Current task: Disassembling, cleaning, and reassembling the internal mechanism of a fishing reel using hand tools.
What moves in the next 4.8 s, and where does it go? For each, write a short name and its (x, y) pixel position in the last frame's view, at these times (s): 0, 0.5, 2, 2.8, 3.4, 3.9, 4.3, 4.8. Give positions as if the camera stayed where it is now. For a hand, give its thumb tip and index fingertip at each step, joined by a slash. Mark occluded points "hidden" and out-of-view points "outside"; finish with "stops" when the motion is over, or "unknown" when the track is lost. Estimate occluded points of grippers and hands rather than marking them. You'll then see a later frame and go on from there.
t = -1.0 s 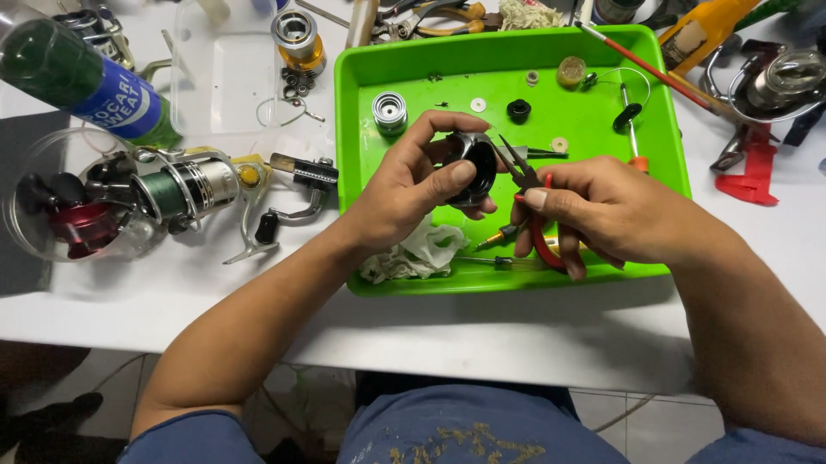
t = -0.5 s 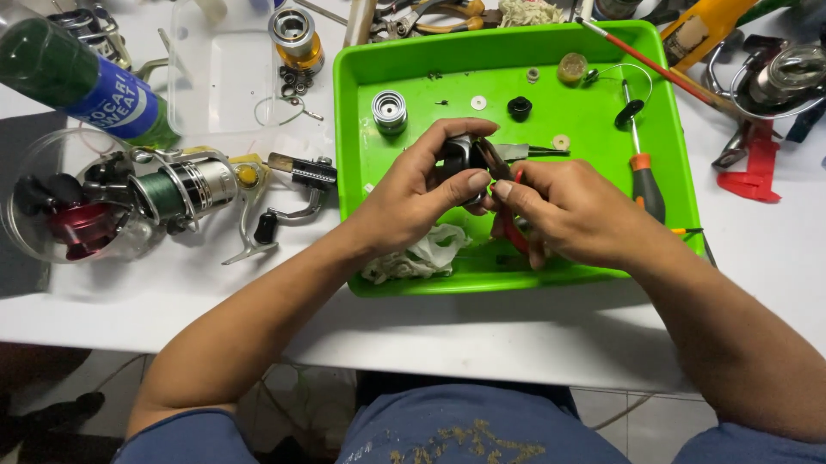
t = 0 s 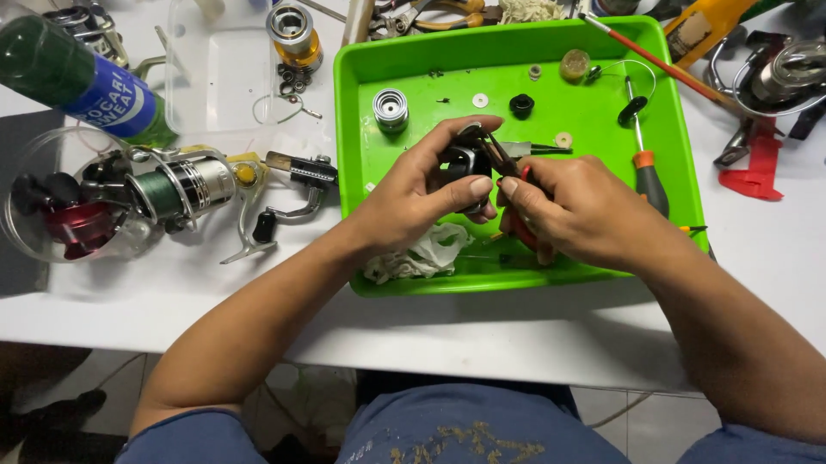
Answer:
black reel housing: (465, 168) (467, 193) (471, 222) (480, 210) (400, 108) hidden hidden hidden
red-handled needle-nose pliers: (512, 193) (539, 195) (568, 193) stops
small metal reel part: hidden (482, 143) (496, 173) (541, 141) (557, 121) (543, 131) (501, 177) (491, 185)
left hand: (486, 183)/(500, 125) (471, 182)/(500, 154) (471, 211)/(512, 172) (504, 252)/(519, 137) (444, 139)/(414, 84) (436, 176)/(443, 157) (477, 175)/(500, 164) (471, 187)/(491, 175)
right hand: (502, 187)/(514, 224) (523, 193)/(531, 227) (504, 194)/(504, 148) (535, 156)/(545, 122) (552, 130)/(564, 101) (542, 146)/(549, 114) (499, 201)/(502, 152) (491, 204)/(490, 156)

